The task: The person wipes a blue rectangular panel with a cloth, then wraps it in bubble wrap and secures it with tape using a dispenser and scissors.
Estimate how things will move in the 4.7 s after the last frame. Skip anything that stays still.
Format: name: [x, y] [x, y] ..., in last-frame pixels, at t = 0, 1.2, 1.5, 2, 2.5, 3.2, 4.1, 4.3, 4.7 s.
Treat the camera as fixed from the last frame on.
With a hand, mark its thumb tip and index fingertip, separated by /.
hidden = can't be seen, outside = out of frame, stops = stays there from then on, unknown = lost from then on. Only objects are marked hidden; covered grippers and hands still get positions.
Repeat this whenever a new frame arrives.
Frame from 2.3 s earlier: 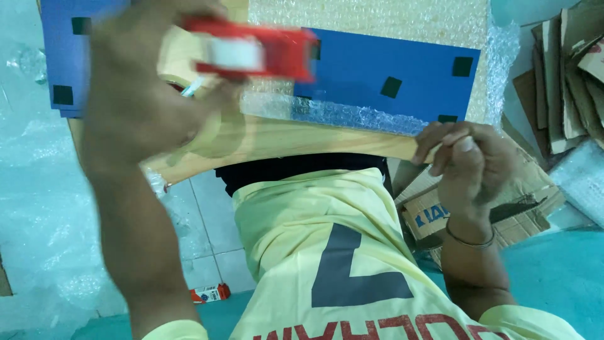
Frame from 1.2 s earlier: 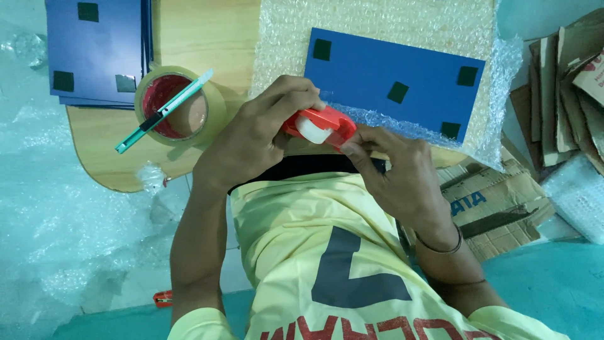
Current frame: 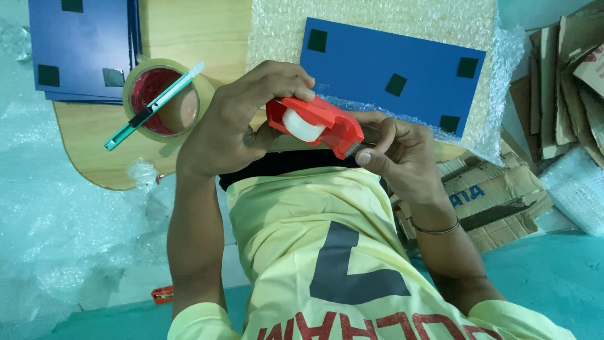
red tape dispenser: [314, 125] [321, 125] [321, 130] [297, 125] outside outside stops
small strip of clear tape: hidden hidden hidden hidden [374, 153] [373, 139] [378, 112] [384, 113] [381, 109]
left hand: [307, 146]/[308, 97] [308, 145]/[312, 97] [305, 146]/[311, 102] [269, 142]/[276, 86] outside [376, 127]/[381, 91] [371, 111]/[368, 102] [371, 105]/[371, 98] [366, 102]/[373, 96]
right hand: [360, 160]/[379, 162] [362, 159]/[385, 158] [361, 160]/[385, 163] [388, 174]/[402, 168] [382, 149]/[382, 141] [373, 152]/[380, 137] [387, 124]/[394, 103] [392, 120]/[391, 109] [380, 122]/[405, 77]

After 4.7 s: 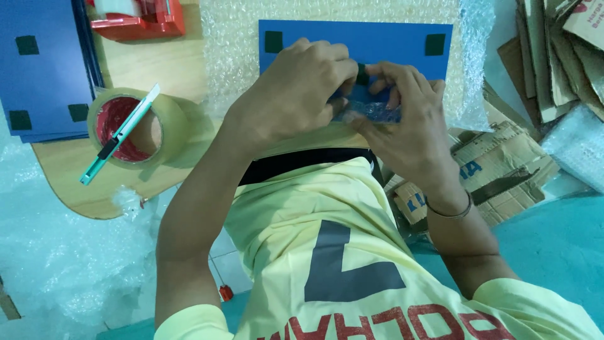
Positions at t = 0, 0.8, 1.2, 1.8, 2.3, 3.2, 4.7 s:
left hand: [334, 101]/[339, 94] [345, 90]/[342, 81] [355, 71]/[346, 42] [356, 90]/[346, 55] [341, 99]/[343, 57] [343, 92]/[345, 60] [364, 56]/[363, 48]
right hand: [352, 119]/[369, 70] [348, 118]/[387, 52] [348, 115]/[420, 31] [344, 117]/[417, 32] [344, 118]/[415, 34] [342, 123]/[419, 26] [347, 114]/[421, 27]

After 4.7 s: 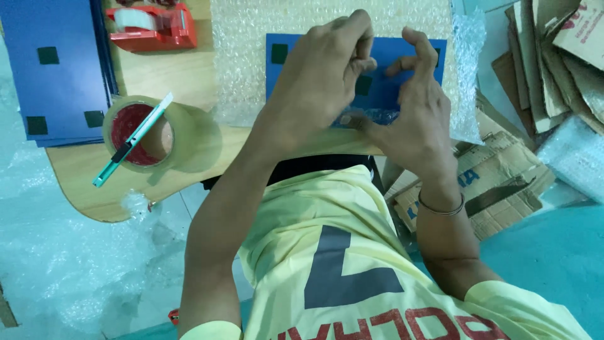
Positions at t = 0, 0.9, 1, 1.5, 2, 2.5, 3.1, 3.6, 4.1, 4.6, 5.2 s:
red tape dispenser: [153, 28] [153, 28] [147, 35] [143, 27] [139, 38] [319, 118] [327, 114] [316, 121] [317, 130] [318, 135] [322, 137]
left hand: [359, 60]/[357, 52] [138, 49]/outside [136, 47]/[105, 5] [149, 65]/[122, 8] [137, 62]/[116, 14] [296, 139]/[314, 97] [317, 137]/[329, 102] [292, 144]/[311, 103] [292, 152]/[310, 109] [297, 156]/[309, 114] [303, 158]/[313, 119]
right hand: [345, 116]/[414, 31] [323, 159]/[339, 108] [316, 164]/[330, 114] [334, 154]/[332, 122] [365, 147]/[394, 116] [337, 165]/[370, 110] [351, 152]/[359, 145] [367, 159]/[370, 158] [363, 158]/[379, 157] stops

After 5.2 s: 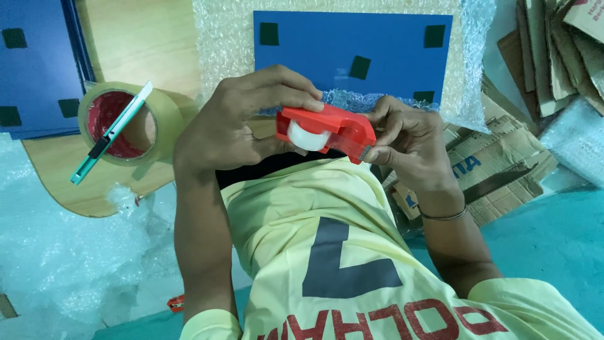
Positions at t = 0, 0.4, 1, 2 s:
red tape dispenser: [326, 131] [327, 130] [321, 135] [161, 26]
left hand: [305, 152]/[316, 111] [308, 156]/[318, 109] [301, 163]/[315, 111] [170, 67]/outside
right hand: [367, 155]/[382, 152] [369, 152]/[382, 150] [372, 160]/[382, 158] [381, 150]/[382, 138]

